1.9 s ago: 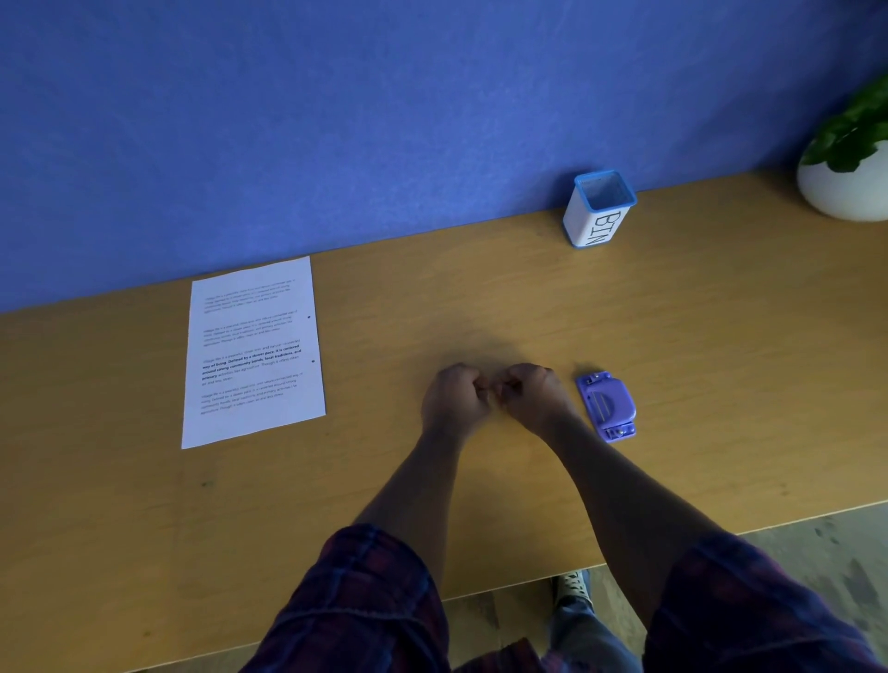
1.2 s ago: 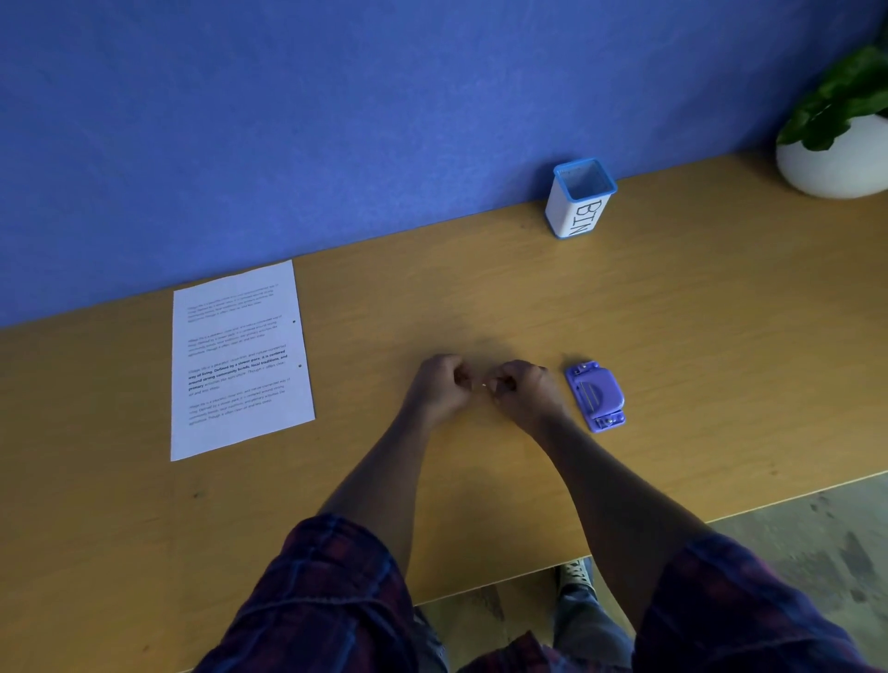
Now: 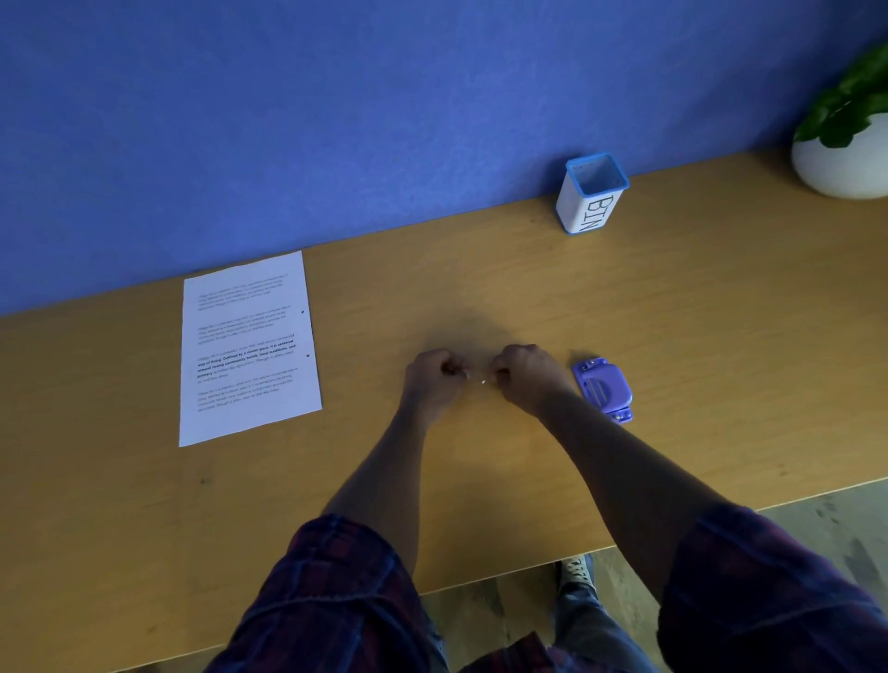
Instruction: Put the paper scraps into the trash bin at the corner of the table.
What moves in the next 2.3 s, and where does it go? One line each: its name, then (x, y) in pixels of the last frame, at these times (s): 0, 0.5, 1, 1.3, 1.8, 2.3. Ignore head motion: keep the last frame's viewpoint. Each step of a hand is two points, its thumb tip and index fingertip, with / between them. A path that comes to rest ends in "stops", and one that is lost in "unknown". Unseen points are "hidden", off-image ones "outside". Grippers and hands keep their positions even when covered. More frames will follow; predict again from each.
tiny white paper scraps: (483, 382) (502, 353) (523, 324) (535, 306) hidden hidden
left hand: (464, 375)/(467, 375) (463, 371)/(465, 372) (489, 369)/(484, 368) (528, 305)/(526, 270) (575, 247)/(573, 181) (596, 236)/(584, 179)
right hand: (505, 374)/(493, 376) (489, 387)/(486, 388) (499, 366)/(496, 356) (548, 303)/(543, 299) (622, 179)/(616, 176) (630, 162)/(613, 163)

